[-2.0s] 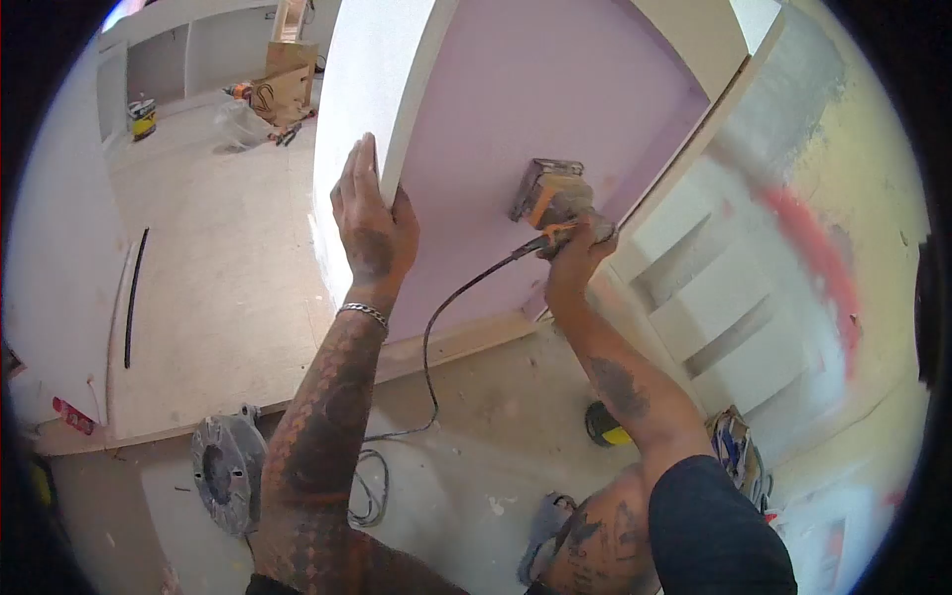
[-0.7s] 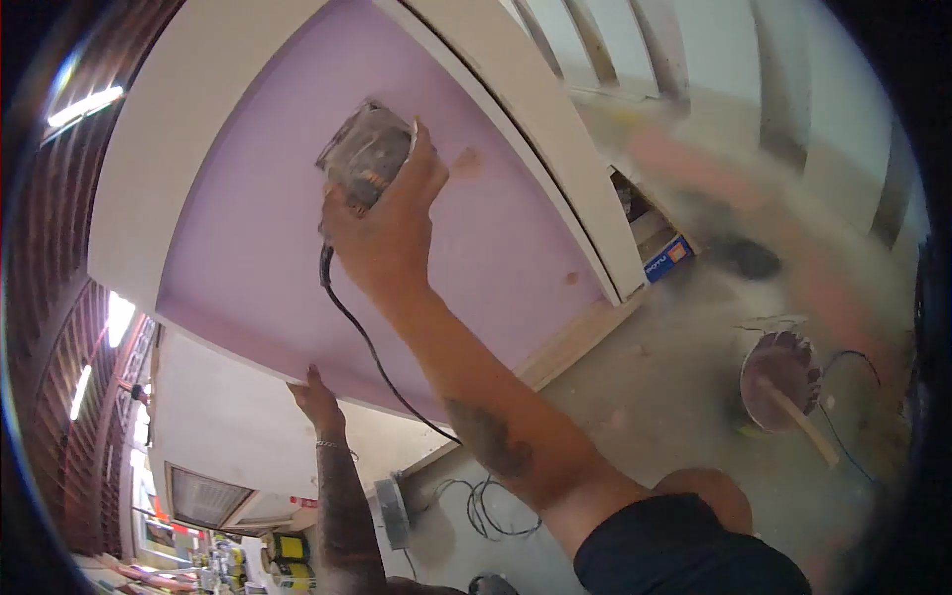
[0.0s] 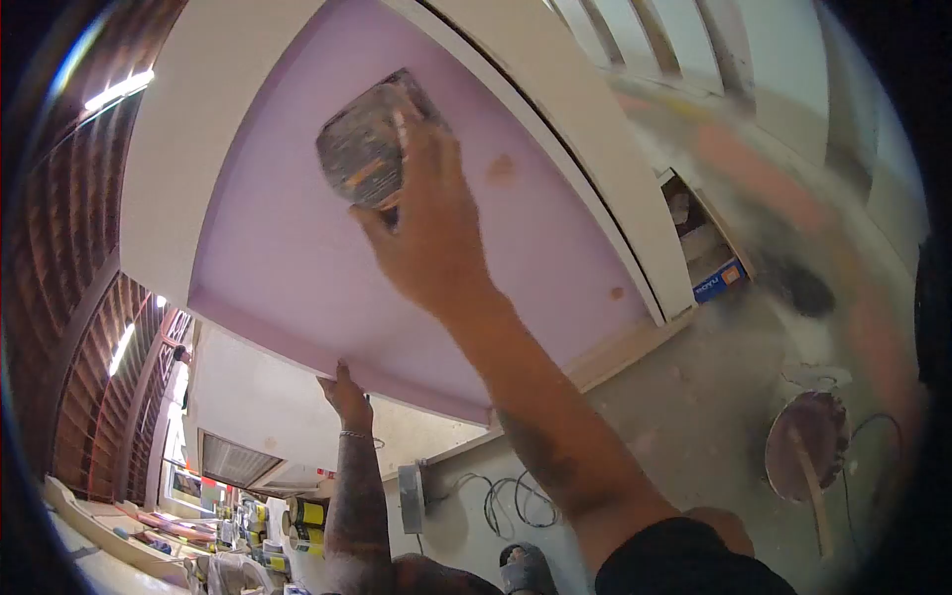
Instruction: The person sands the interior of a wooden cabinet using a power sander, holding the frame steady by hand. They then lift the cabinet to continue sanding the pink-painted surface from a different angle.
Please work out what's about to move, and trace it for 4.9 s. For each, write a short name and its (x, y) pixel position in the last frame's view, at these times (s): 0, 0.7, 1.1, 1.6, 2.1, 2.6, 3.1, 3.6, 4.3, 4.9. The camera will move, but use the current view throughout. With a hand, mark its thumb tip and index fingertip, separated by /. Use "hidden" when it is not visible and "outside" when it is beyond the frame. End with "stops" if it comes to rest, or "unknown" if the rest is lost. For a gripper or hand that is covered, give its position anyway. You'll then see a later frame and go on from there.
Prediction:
dusty grey and orange corded power sander: (372, 144) (387, 89) (360, 76) (331, 60) (315, 55) (322, 58) (370, 81) (422, 122) (447, 148) (391, 104)
left hand: (344, 361)/(332, 354) (346, 362)/(335, 372) (342, 370)/(348, 371) (350, 368)/(339, 377) (355, 364)/(347, 376) (342, 371)/(346, 368) (347, 364)/(353, 364) (338, 373)/(352, 365) stops
right hand: (364, 211)/(406, 106) (387, 159)/(420, 42) (364, 139)/(400, 22) (326, 120)/(374, 25) (316, 109)/(354, 13) (320, 110)/(365, 17) (365, 142)/(420, 45) (412, 186)/(470, 88) (444, 213)/(499, 123) (392, 167)/(439, 56)

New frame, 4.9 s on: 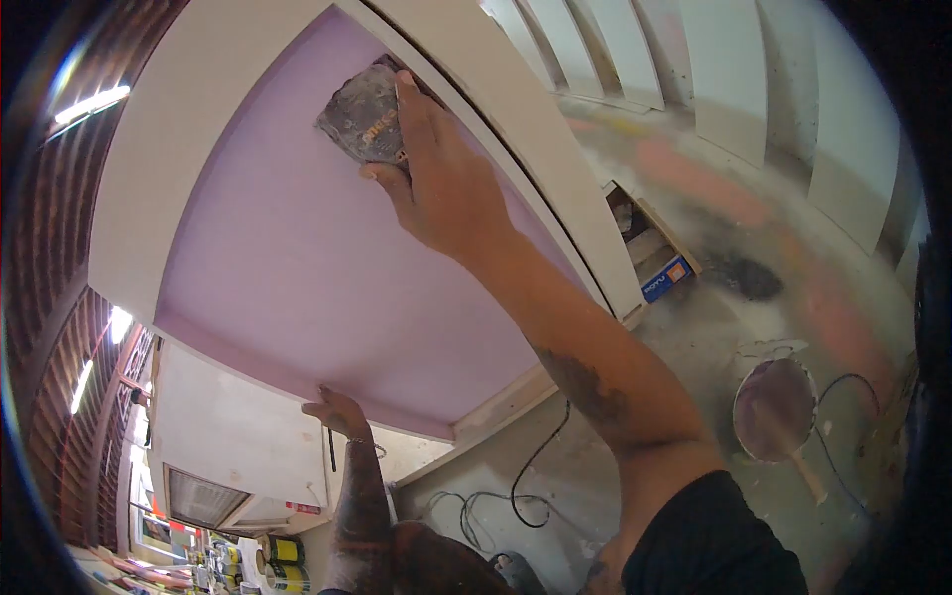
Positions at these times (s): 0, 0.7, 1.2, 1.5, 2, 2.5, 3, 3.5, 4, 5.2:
dusty grey and orange corded power sander: (369, 118) (392, 143) (353, 105) (322, 102) (323, 136) (281, 245) (308, 190) (356, 124) (328, 103) (307, 161)
left hand: (307, 398)/(308, 389) (311, 394)/(312, 393) (305, 404)/(319, 383) (305, 395)/(308, 385) (320, 385)/(308, 390) (306, 401)/(315, 383) (307, 405)/(312, 385) (317, 391)/(314, 391) (302, 407)/(311, 382) (334, 227)/(283, 196)
right hand: (366, 175)/(413, 77) (395, 202)/(433, 104) (354, 163)/(390, 62) (350, 125)/(359, 52) (330, 148)/(361, 50) (303, 298)/(268, 231) (316, 253)/(307, 165) (357, 175)/(380, 70) (332, 139)/(364, 35) (315, 199)/(318, 92)

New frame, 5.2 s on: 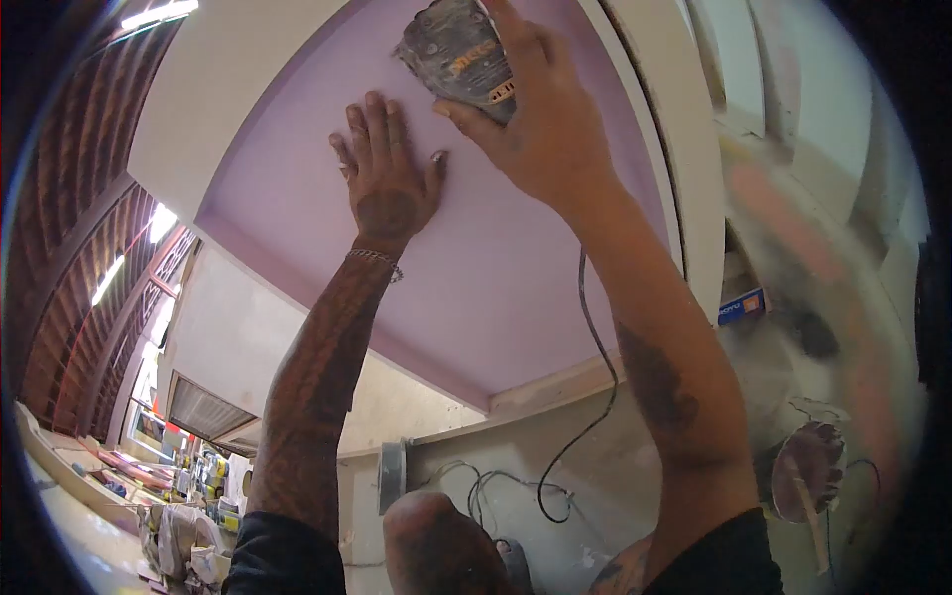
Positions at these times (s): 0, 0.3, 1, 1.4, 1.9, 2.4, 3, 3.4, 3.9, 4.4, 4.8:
dusty grey and orange corded power sander: (461, 57) (461, 57) (453, 108) (442, 144) (441, 263) (462, 284) (496, 277) (475, 282) (422, 277) (418, 230) (444, 190)
left hand: (441, 154)/(390, 104) (458, 188)/(417, 136) (527, 370)/(532, 324) (415, 256)/(376, 228) (443, 284)/(410, 250) (468, 296)/(450, 266) (518, 295)/(493, 259) (479, 290)/(458, 246) (410, 295)/(405, 261) (405, 243)/(378, 209) (452, 212)/(399, 166)
right hand: (454, 106)/outside (456, 107)/outside (451, 168)/(461, 60) (441, 195)/(466, 92) (488, 295)/(442, 244) (505, 307)/(467, 259) (537, 300)/(505, 255) (501, 303)/(474, 246) (454, 316)/(407, 270) (448, 281)/(400, 222) (461, 247)/(433, 164)

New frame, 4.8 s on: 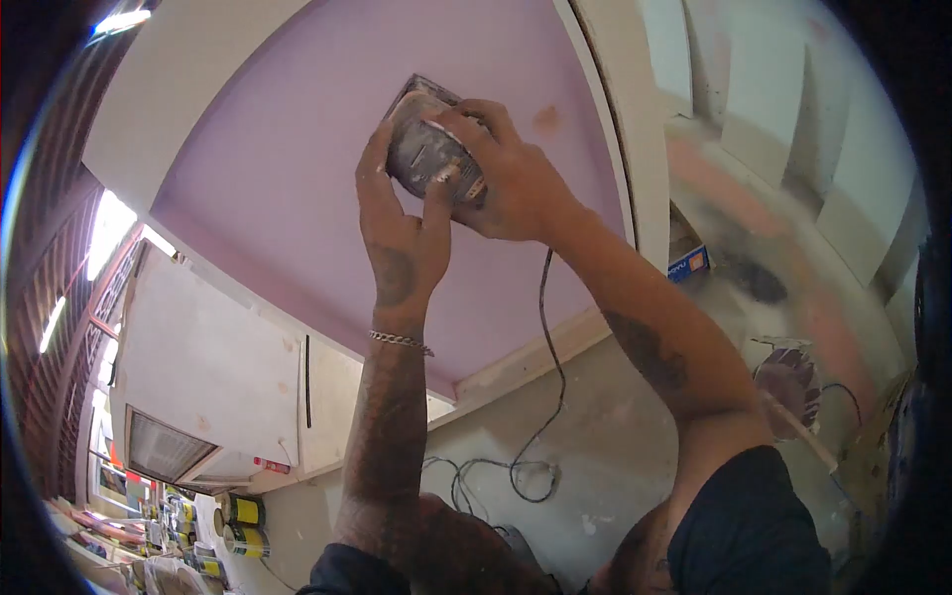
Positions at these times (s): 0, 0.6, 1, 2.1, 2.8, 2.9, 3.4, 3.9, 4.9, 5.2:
dusty grey and orange corded power sander: (433, 147) (504, 68) (515, 45) (490, 73) (409, 179) (420, 168) (503, 148) (558, 163) (530, 142) (494, 154)
left hand: (443, 167)/(389, 125) (232, 246)/(195, 271) (241, 263)/(215, 270) (253, 260)/(215, 274) (252, 262)/(215, 273) stops
right hand: (444, 207)/(427, 122) (492, 117)/(538, 24) (507, 90)/(561, 1) (482, 124)/(526, 28) (439, 239)/(394, 162) (449, 231)/(409, 156) (523, 199)/(531, 119) (563, 210)/(604, 145) (530, 190)/(577, 112) (496, 203)/(535, 123)

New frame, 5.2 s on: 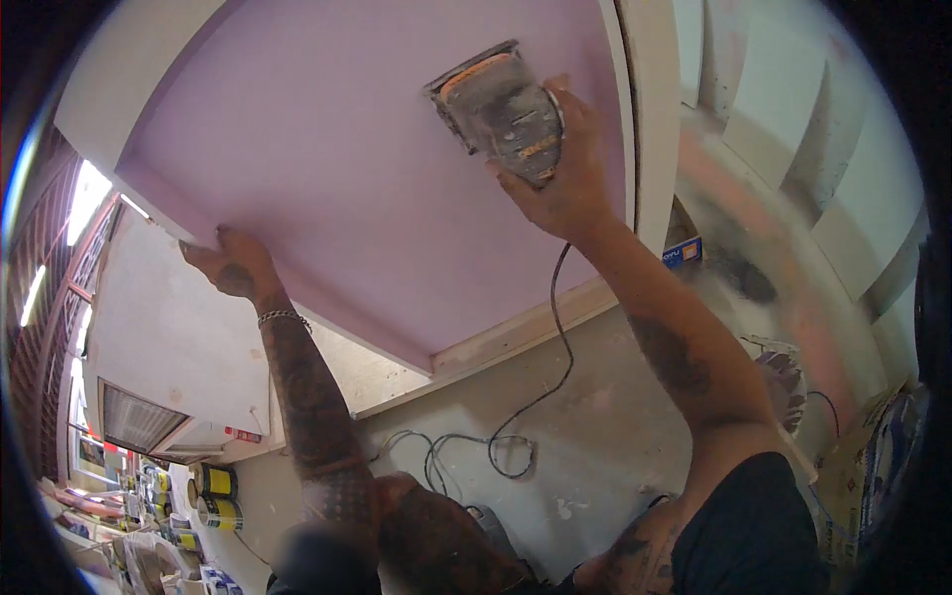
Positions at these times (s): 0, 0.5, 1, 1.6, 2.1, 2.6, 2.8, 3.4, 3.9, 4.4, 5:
dusty grey and orange corded power sander: (503, 113) (400, 163) (446, 139) (542, 101) (471, 125) (381, 184) (391, 211) (477, 88) (525, 51) (431, 75) (362, 144)
right hand: (498, 168)/(554, 85) (419, 227)/(417, 136) (461, 211)/(472, 115) (526, 147)/(600, 76) (469, 180)/(531, 94) (412, 246)/(384, 170) (426, 266)/(372, 217) (493, 149)/(512, 51) (501, 91)/(590, 19) (436, 130)/(480, 22) (407, 206)/(341, 137)

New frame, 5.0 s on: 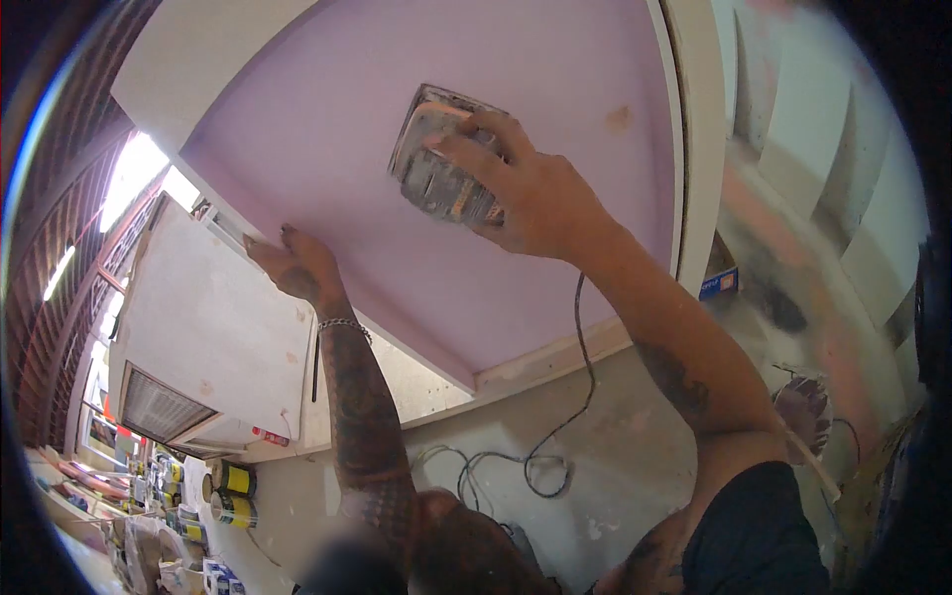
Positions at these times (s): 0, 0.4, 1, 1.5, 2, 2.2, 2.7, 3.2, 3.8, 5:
dusty grey and orange corded power sander: (451, 158) (481, 73) (590, 40) (590, 61) (578, 118) (602, 137) (634, 169) (639, 179) (640, 149) (634, 92)
right hand: (486, 221)/(434, 147) (491, 136)/(505, 29) (572, 74)/(648, 12) (574, 104)/(652, 39) (580, 179)/(621, 96) (604, 194)/(646, 121) (631, 218)/(682, 162) (633, 228)/(682, 179) (633, 197)/(688, 143) (624, 133)/(688, 70)

